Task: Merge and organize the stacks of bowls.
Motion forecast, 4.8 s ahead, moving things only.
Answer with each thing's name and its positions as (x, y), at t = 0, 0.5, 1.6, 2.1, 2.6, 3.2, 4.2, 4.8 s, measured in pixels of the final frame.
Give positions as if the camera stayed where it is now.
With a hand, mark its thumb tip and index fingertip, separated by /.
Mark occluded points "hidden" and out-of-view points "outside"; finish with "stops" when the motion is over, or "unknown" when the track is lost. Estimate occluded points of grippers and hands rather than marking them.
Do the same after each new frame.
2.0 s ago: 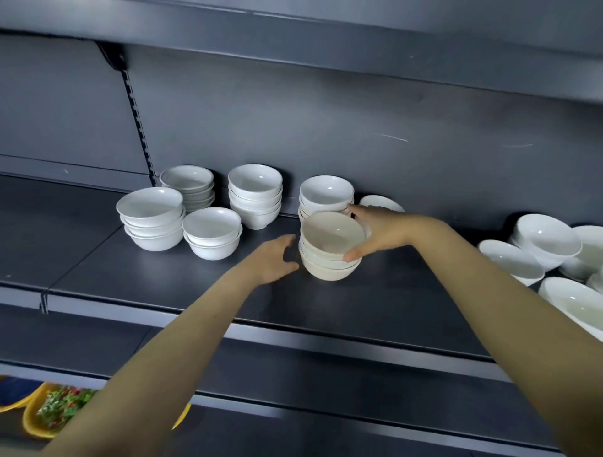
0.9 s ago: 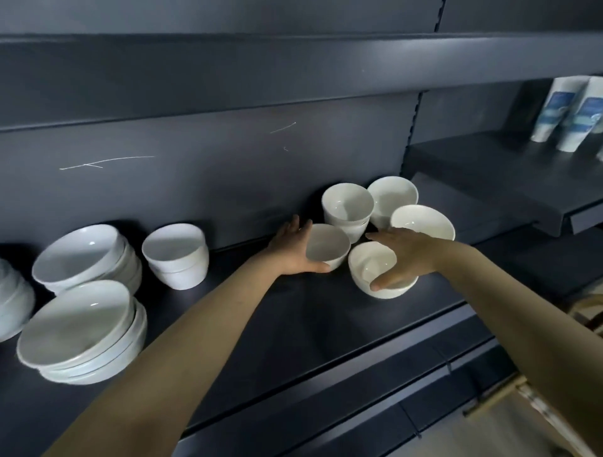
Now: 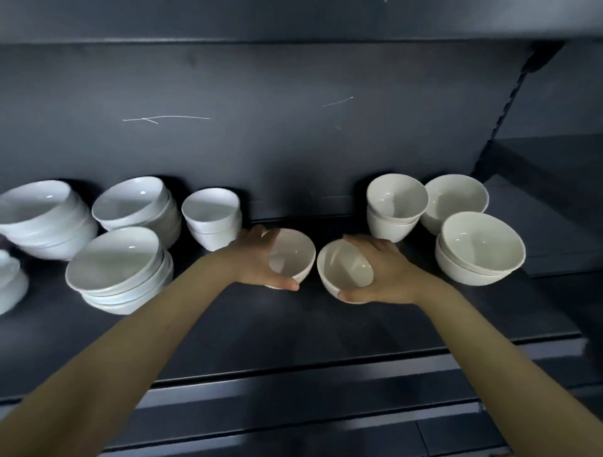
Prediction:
stack of three cream bowls: (121, 270) (121, 270) (121, 270) (121, 270) (121, 270) (121, 270) (103, 282) (106, 281)
cream bowl: (286, 257) (269, 245) (101, 250) (108, 253) (98, 254) (109, 252) (125, 215) (206, 259)
cream bowl: (350, 269) (337, 270) (178, 296) (182, 293) (177, 294) (165, 288) (92, 315) (92, 315)
left hand: (297, 286)/(282, 225) (283, 273)/(266, 211) (113, 278)/(105, 202) (114, 281)/(112, 204) (90, 296)/(59, 213) (122, 307)/(97, 256) (104, 321)/(69, 265) (105, 319)/(70, 265)
right hand: (339, 299)/(343, 233) (330, 306)/(354, 226) (185, 309)/(236, 247) (191, 316)/(228, 250) (188, 322)/(232, 246) (181, 303)/(237, 230) (76, 254)/(113, 176) (169, 289)/(199, 231)

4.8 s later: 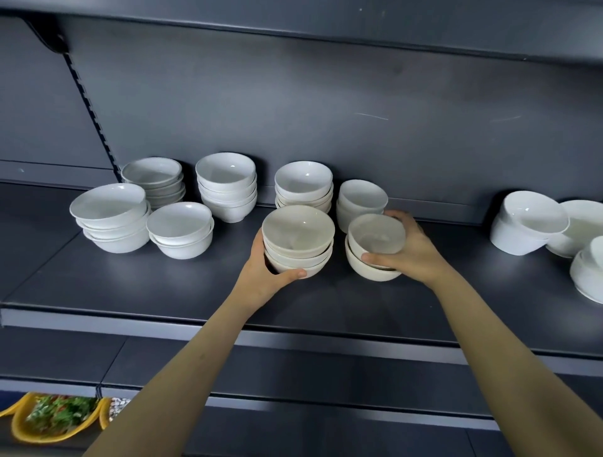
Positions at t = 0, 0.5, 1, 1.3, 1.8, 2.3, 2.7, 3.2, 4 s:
cream bowl: (376, 238) (353, 238) (359, 248) stops
cream bowl: (373, 264) (351, 262) (357, 267) stops
cream bowl: (535, 214) (535, 214) (535, 214) (535, 214) (535, 214) (535, 214) (540, 199) (441, 179) (307, 172)
cream bowl: (595, 254) (595, 254) (595, 254) (595, 254) outside (602, 270) outside (507, 209) (357, 221)
left hand: (304, 272)/(274, 224) (298, 271)/(270, 223) (309, 227)/(285, 191) (389, 220)/(376, 184) (534, 230)/(520, 194) (564, 245)/(540, 189) (571, 223)/(549, 177) (470, 196)/(448, 147) (331, 189)/(305, 140)
right hand: (362, 257)/(383, 213) (338, 262)/(362, 210) (379, 242)/(381, 202) (458, 249)/(455, 208) outside outside outside (518, 229)/(512, 174) (353, 245)/(347, 180)

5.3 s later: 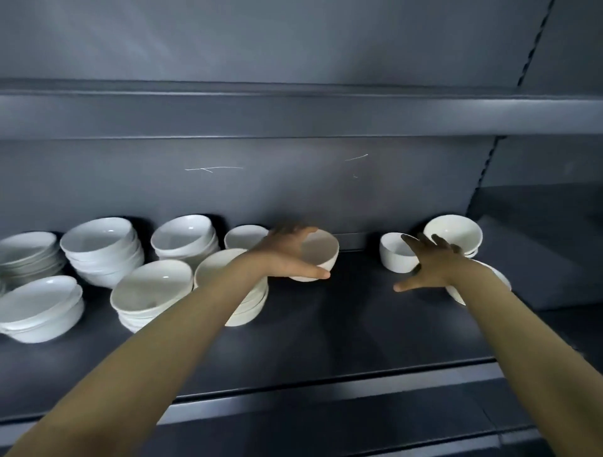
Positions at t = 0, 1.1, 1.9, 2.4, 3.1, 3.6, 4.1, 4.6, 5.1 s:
cream bowl: (312, 254) (327, 283) (326, 302) (331, 300) (333, 298) (333, 298) (333, 298) (330, 301) (325, 304)
cream bowl: (479, 285) (456, 286) (324, 280) (329, 279) (334, 276) (335, 275) (335, 276) (329, 280) (324, 290)
cream bowl: (453, 233) (453, 233) (453, 233) (453, 233) (446, 237) (447, 243) (446, 266) (396, 253) (326, 269)
cream bowl: (467, 253) (467, 253) (467, 253) (467, 253) (453, 256) (454, 260) (451, 286) (436, 285) (436, 285)
left hand: (328, 273)/(318, 226) (342, 309)/(296, 263) (335, 318)/(310, 277) (335, 316)/(303, 275) (342, 313)/(303, 275) (342, 314)/(303, 277) (342, 311)/(306, 276) (338, 315)/(309, 276) (335, 315)/(307, 274)
right hand: (394, 288)/(403, 232) (432, 299)/(438, 262) (315, 311)/(306, 258) (361, 246)/(374, 219) (425, 239)/(454, 215) (428, 250)/(442, 225) (428, 279)/(429, 244) (373, 263)/(387, 218) (301, 288)/(314, 238)

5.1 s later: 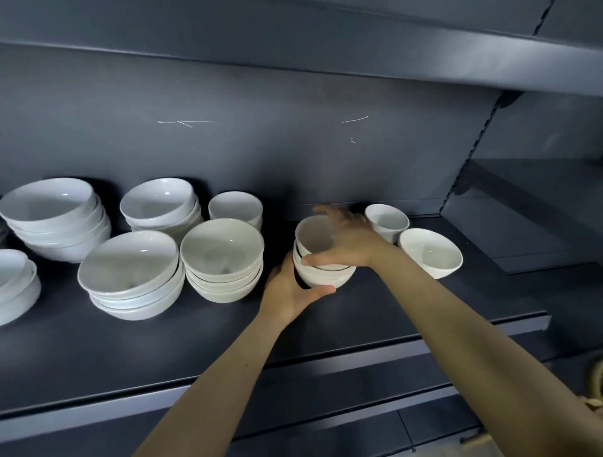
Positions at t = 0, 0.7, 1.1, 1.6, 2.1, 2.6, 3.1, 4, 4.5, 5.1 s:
cream bowl: (431, 253) (427, 256) (412, 254) (406, 260) (406, 260) (406, 260) hidden hidden (418, 255) (401, 259)
small white cup: (386, 222) (386, 222) (386, 222) (379, 221) (364, 204) (254, 176) (232, 197) stops
left hand: (335, 289)/(302, 246) (335, 288)/(302, 248) (340, 287)/(303, 248) (338, 289)/(296, 253) (329, 293)/(292, 251) (329, 291)/(291, 244) (328, 290)/(290, 244) (331, 289)/(290, 248) (335, 291)/(291, 254) (348, 286)/(290, 239)
right hand: (301, 262)/(312, 208) (385, 231)/(405, 203) (414, 264)/(423, 226) (377, 227)/(383, 196) (364, 210)/(366, 177) (245, 182)/(243, 145) (220, 207)/(221, 174) (274, 188)/(277, 170) (418, 270)/(442, 228) (401, 286)/(430, 234)

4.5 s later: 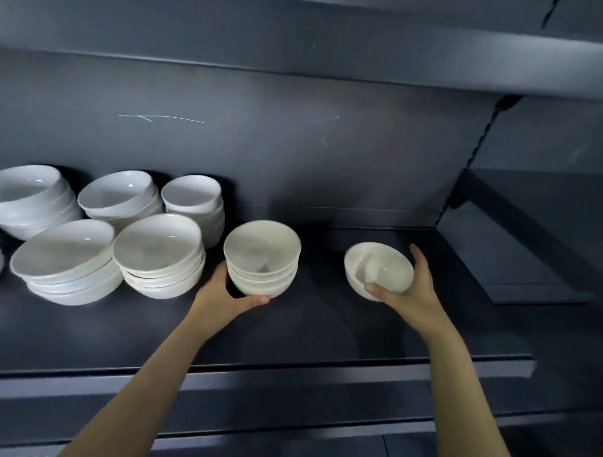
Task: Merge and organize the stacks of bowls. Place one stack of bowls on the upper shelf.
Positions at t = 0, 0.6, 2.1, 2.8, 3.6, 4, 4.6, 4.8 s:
cream bowl: (262, 285) (264, 284) (286, 268) (298, 286) stops
cream bowl: (262, 273) (263, 274) (287, 255) (298, 276) stops
cream bowl: (262, 248) (263, 249) (289, 226) (302, 248) stops
cream bowl: (379, 271) (356, 274) (305, 288) (305, 288) (303, 297) stops
left hand: (270, 301)/(240, 256) (282, 297)/(234, 241) (299, 274)/(272, 219) (307, 294)/(271, 234) (305, 300)/(278, 236) (291, 283)/(281, 229) (283, 237)/(272, 226) (290, 245)/(290, 250)
right hand: (364, 289)/(408, 244) (346, 304)/(394, 249) (338, 245)/(326, 233) (350, 255)/(325, 251) (306, 308)/(325, 253) (302, 310)/(319, 260) (301, 312)/(321, 259) (299, 312)/(315, 258)

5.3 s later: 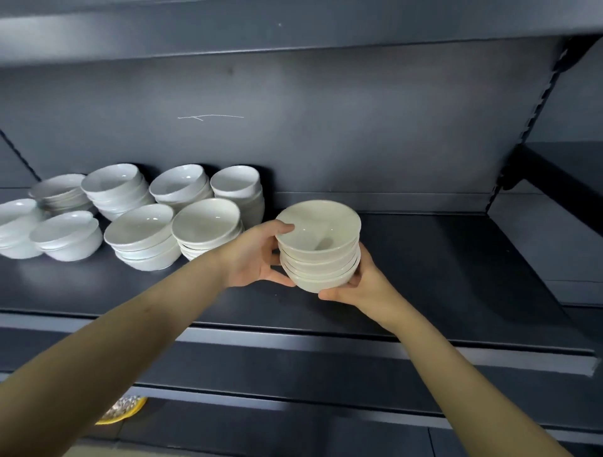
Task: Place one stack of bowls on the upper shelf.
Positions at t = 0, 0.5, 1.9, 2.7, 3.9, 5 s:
cream bowl: (319, 271) (213, 308) outside outside outside outside
cream bowl: (319, 258) (211, 290) outside outside outside outside
cream bowl: (318, 228) (206, 252) outside outside outside outside
cream bowl: (320, 283) (174, 352) outside outside outside outside
left hand: (294, 232)/(306, 234) (160, 275)/(200, 265) outside outside outside outside
right hand: (323, 299)/(333, 240) (212, 351)/(225, 268) outside outside outside outside

